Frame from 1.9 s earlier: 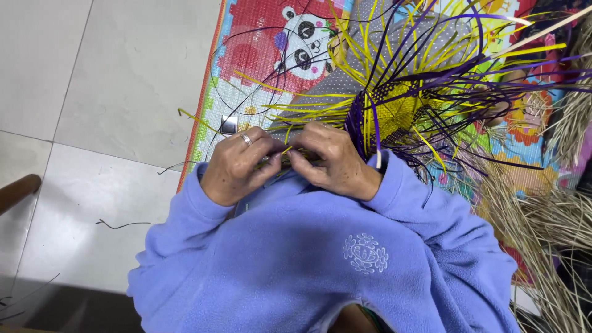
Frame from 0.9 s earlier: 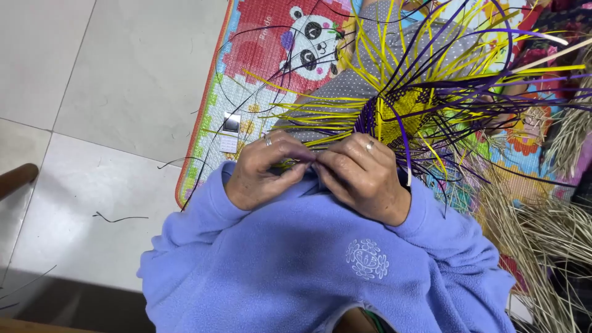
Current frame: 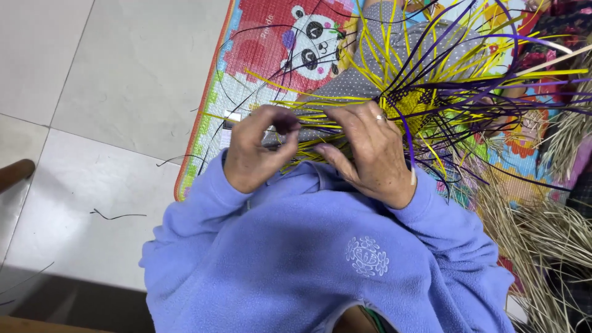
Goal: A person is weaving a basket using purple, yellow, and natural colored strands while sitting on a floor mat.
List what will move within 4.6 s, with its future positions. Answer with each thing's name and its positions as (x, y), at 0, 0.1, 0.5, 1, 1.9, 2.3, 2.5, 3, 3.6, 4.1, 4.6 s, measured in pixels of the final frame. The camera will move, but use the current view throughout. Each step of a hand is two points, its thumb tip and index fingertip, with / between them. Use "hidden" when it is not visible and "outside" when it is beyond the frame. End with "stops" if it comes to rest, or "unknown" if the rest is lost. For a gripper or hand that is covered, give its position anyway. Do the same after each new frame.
loose yellow strand: (310, 128) (313, 132) (308, 125) (348, 149) (278, 196) (316, 140) (304, 136) (335, 137) (339, 120) (450, 158) (435, 150)
left hand: (297, 130)/(297, 119) (308, 136)/(311, 127) (279, 111)/(276, 98) (207, 86)/(204, 81) (325, 166)/(332, 157) (286, 114)/(286, 113) (251, 95)/(254, 93) (258, 122)/(260, 119) (331, 162)/(333, 160) (328, 163)/(329, 163) (349, 172)/(351, 164)
right hand: (320, 141)/(326, 115) (321, 135)/(321, 123) (333, 143)/(321, 148) (360, 152)/(351, 155) (340, 158)/(342, 176) (348, 165)/(360, 188) (359, 176)/(372, 198) (349, 159)/(350, 169) (342, 162)/(341, 145) (436, 158)/(443, 157) (387, 206)/(390, 192)

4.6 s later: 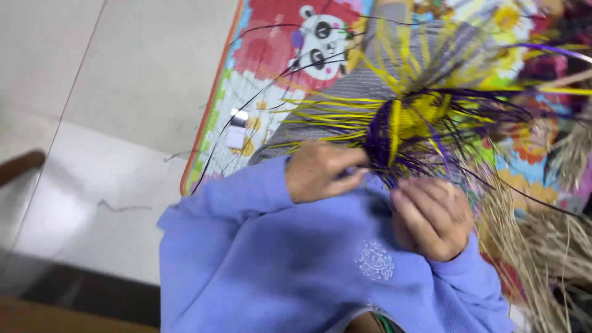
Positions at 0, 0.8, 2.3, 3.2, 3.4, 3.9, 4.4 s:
loose yellow strand: (448, 153) (430, 144) hidden hidden hidden (409, 162) hidden
loose dark purple strand: hidden (237, 100) hidden (124, 24) (171, 14) (189, 38) (217, 37)
left hand: (358, 172)/(360, 163) (217, 78)/(214, 83) unknown
right hand: (396, 207)/(400, 194) (435, 161)/(436, 162) (411, 172)/(411, 171) (426, 165)/(429, 165) (420, 167)/(422, 165) (420, 168)/(421, 166) (413, 171)/(413, 170)

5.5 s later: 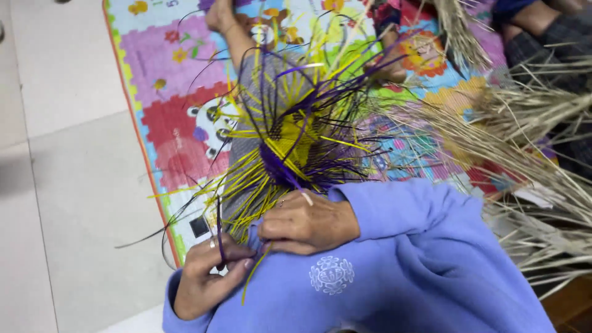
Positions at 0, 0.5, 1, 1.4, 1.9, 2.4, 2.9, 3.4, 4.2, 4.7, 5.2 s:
loose yellow strand: (254, 270) (288, 250) (434, 251) (393, 211) (282, 246) (293, 228) (291, 240) (295, 246) (283, 253) (274, 252) (299, 238)
loose dark purple strand: (220, 231) (242, 237) (278, 221) (310, 209) (287, 222) (296, 221) (289, 218) (294, 227) (280, 225) (283, 227) (267, 213)
left hand: (250, 264)/(250, 259) (205, 243)/(196, 247) (140, 215)/(139, 218) (169, 219)/(131, 213) (292, 234)/(289, 226) (291, 236)/(286, 231) (295, 226)/(289, 222) (294, 229)/(286, 231) (278, 237)/(266, 227) (288, 227)/(280, 220) (212, 213)/(210, 211)
right hand: (269, 245)/(261, 236) (300, 245)/(296, 241) (428, 226)/(417, 228) (402, 203)/(393, 202) (308, 222)/(305, 215) (317, 210)/(321, 206) (309, 226)/(304, 215) (308, 228)/(307, 225) (298, 224)/(291, 222) (293, 222)/(294, 217) (320, 206)/(319, 203)

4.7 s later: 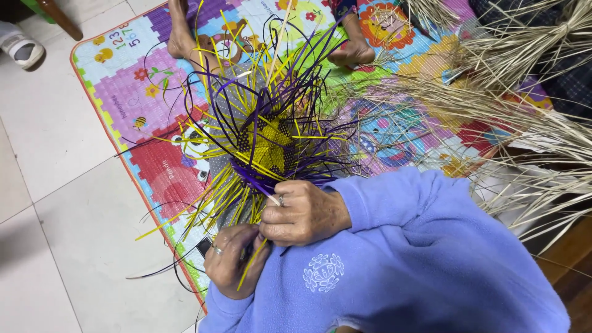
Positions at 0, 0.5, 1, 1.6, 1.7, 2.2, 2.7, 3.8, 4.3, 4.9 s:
purple and yellow woven basket: (265, 150) (265, 150) (265, 150) (265, 150) (265, 150) (261, 152) (259, 152) (254, 148) (249, 147) (236, 156)
loose yellow strand: (252, 264) (267, 246) (306, 149) (299, 147) (277, 146) (239, 175) (234, 170) (203, 191) (156, 206) hidden
loose dark purple strand: (258, 237) (241, 227) (233, 208) (155, 225) (102, 230) (306, 145) (297, 153) (314, 151) hidden hidden
left hand: (266, 235)/(256, 230) (196, 237)/(192, 236) (138, 258)/(134, 258) (28, 316)/(25, 316) (16, 314)/(7, 307) (211, 187)/(215, 178) (219, 186)/(221, 189) (215, 191)/(211, 190) (185, 188)/(179, 191) (196, 204)/(194, 204)
right hand: (265, 230)/(265, 225) (281, 210)/(281, 207) (333, 150)/(330, 152) (316, 128)/(313, 127) (285, 138)/(281, 133) (245, 163)/(241, 160) (245, 164)/(238, 161) (343, 154)/(340, 146) unknown

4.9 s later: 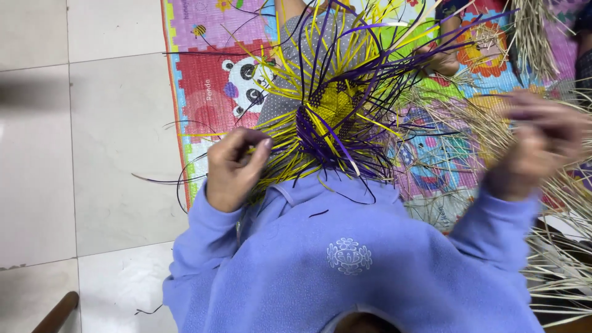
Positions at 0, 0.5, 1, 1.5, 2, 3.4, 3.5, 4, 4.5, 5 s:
purple and yellow woven basket: (329, 113) (330, 111) (331, 111) (323, 108) (316, 117) (325, 112) stops
left hand: (270, 143)/(269, 142) (309, 130)/(301, 138) (311, 130)/(310, 137) (311, 141)/(314, 138) (332, 190)/(317, 178) (311, 172)/(302, 159) (307, 166)/(303, 164) (311, 156)/(307, 159) (310, 161)/(320, 163) (311, 162)/(315, 168)
right hand: (524, 125)/(543, 126) (326, 136)/(331, 141) (322, 129)/(326, 128) (326, 137)/(319, 130) (340, 153)/(334, 142) (352, 149)/(346, 144) (356, 143)/(350, 140) (340, 165)/(337, 163) (331, 156)/(338, 154) (333, 156)/(338, 158)

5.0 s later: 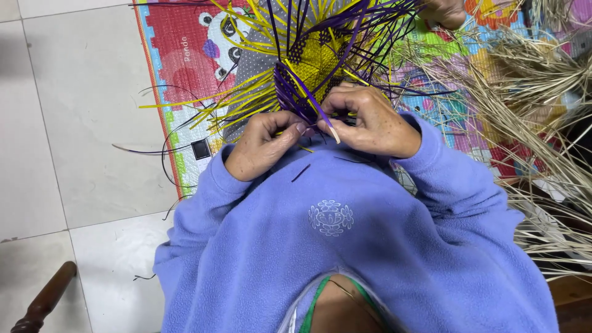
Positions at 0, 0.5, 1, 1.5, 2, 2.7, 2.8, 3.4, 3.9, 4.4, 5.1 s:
purple and yellow woven basket: (312, 72) (313, 74) (312, 71) (302, 80) (300, 78) (296, 78) (296, 78) (293, 82) (284, 82) (290, 77) (290, 81)
left hand: (299, 130)/(304, 137) (300, 126)/(303, 133) (290, 107)/(284, 109) (268, 64)/(263, 65) (175, 81)/(175, 78) (267, 69)/(259, 62) (263, 71)/(260, 67) (261, 69)/(261, 71) (250, 78)/(251, 81) (244, 85)/(241, 84) (276, 139)/(277, 137)
right hand: (323, 123)/(329, 126) (325, 125)/(332, 124) (321, 103)/(318, 91) (295, 60)/(297, 59) (294, 59)/(299, 58) (295, 61)/(298, 64) (293, 62)/(296, 65) (291, 63)/(296, 66) (277, 64)/(280, 62) (370, 66)/(373, 63) (293, 140)/(289, 135)

